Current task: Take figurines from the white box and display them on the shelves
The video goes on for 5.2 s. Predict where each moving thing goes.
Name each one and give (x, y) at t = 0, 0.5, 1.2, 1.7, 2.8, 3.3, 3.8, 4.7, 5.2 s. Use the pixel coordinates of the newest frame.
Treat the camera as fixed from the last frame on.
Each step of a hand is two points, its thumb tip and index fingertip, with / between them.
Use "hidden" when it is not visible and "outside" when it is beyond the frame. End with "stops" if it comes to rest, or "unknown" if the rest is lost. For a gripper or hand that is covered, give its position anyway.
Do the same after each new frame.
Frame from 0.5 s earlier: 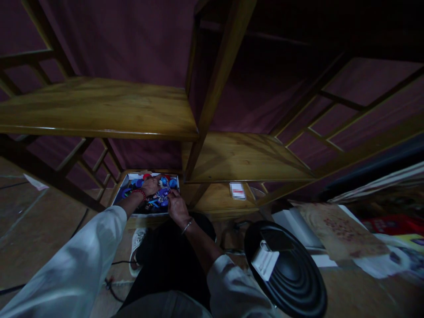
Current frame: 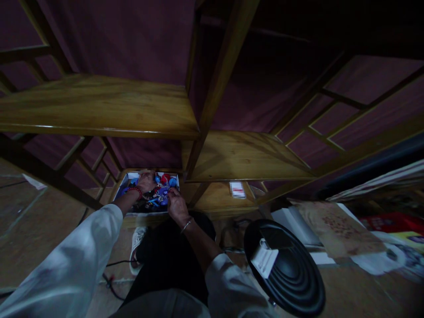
left hand: (156, 184)/(156, 176) (153, 187)/(158, 180) (160, 185)/(158, 190) (156, 183)/(157, 186) (154, 186)/(159, 186) (163, 198)/(165, 192) (160, 193)/(163, 188) (167, 193)/(167, 189) (162, 189)/(164, 188)
right hand: (170, 199)/(165, 195) (170, 199)/(166, 196) (170, 198)/(166, 193) (167, 199)/(168, 188) (170, 190)/(166, 192) (172, 189)/(168, 191) stops

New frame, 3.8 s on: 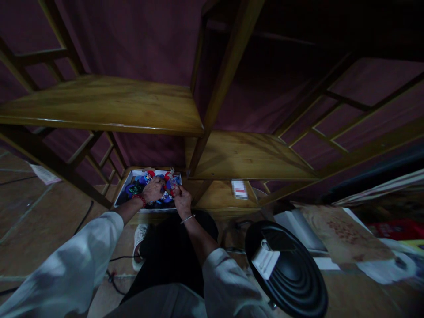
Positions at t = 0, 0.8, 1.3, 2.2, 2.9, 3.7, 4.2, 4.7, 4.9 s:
left hand: (163, 191)/(166, 186) (170, 191)/(170, 187) (165, 187)/(167, 186) (170, 202)/(169, 194) (159, 196)/(161, 193) (157, 197)/(158, 196) (161, 197)/(163, 198) (172, 202)/(173, 197) (174, 202)/(176, 200)

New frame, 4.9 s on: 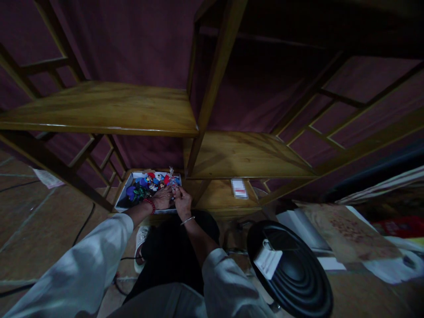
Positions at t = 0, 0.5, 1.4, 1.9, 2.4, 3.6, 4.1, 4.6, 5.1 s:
clear glass deer figurine: (174, 188) (174, 187) (172, 187) (168, 188) (166, 198) (224, 235) (249, 235) (263, 230) (274, 234)
left hand: (174, 203)/(176, 200) (175, 201)/(177, 200) (167, 197)/(175, 198) (169, 195)/(169, 191) (167, 204)/(166, 199) (221, 246)/(217, 226) (248, 244)/(245, 223) (262, 239)/(252, 224) (285, 256)/(272, 249)
right hand: (177, 188)/(173, 187) (177, 188)/(174, 187) (177, 189)/(173, 187) (174, 193)/(169, 192) (173, 205)/(169, 207) (231, 256)/(222, 244) (259, 256)/(244, 252) (267, 253)/(254, 243) (273, 253)/(263, 237)

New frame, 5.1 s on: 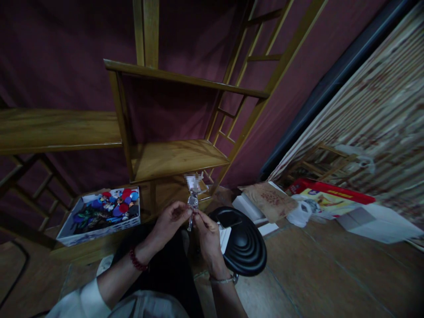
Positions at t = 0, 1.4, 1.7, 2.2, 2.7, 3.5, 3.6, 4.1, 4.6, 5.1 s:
clear glass deer figurine: (193, 202) (194, 198) (195, 197) (195, 196) (196, 194) (202, 187) (204, 186) (215, 174) (227, 163) (244, 151)
left hand: (192, 210)/(191, 212) (195, 205)/(193, 196) (194, 203)/(194, 195) (192, 200)/(193, 192) (194, 198)/(197, 190) (200, 188)/(203, 181) (200, 186)/(203, 179) (208, 180)/(208, 166) (218, 169)/(218, 158) (232, 158)/(234, 148)
right hand: (195, 216)/(191, 209) (192, 215)/(189, 206) (193, 214)/(191, 205) (206, 210)/(202, 204) (203, 199)/(202, 189) (210, 189)/(204, 181) (211, 187)/(206, 179) (223, 175)/(220, 167) (238, 163)/(233, 156) (256, 152)/(248, 145)

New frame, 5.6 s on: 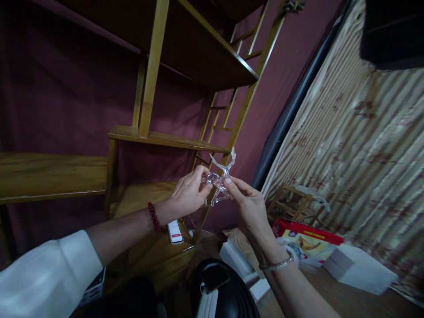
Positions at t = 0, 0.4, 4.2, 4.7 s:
clear glass deer figurine: (219, 183) (227, 160) (207, 131) (208, 131)
left hand: (210, 186)/(211, 177) (218, 163)/(217, 157) (205, 131)/(204, 133) (208, 132)/(208, 134)
right hand: (226, 181)/(223, 176) (233, 154)/(230, 153) (207, 128)/(207, 127) (206, 128)/(208, 128)

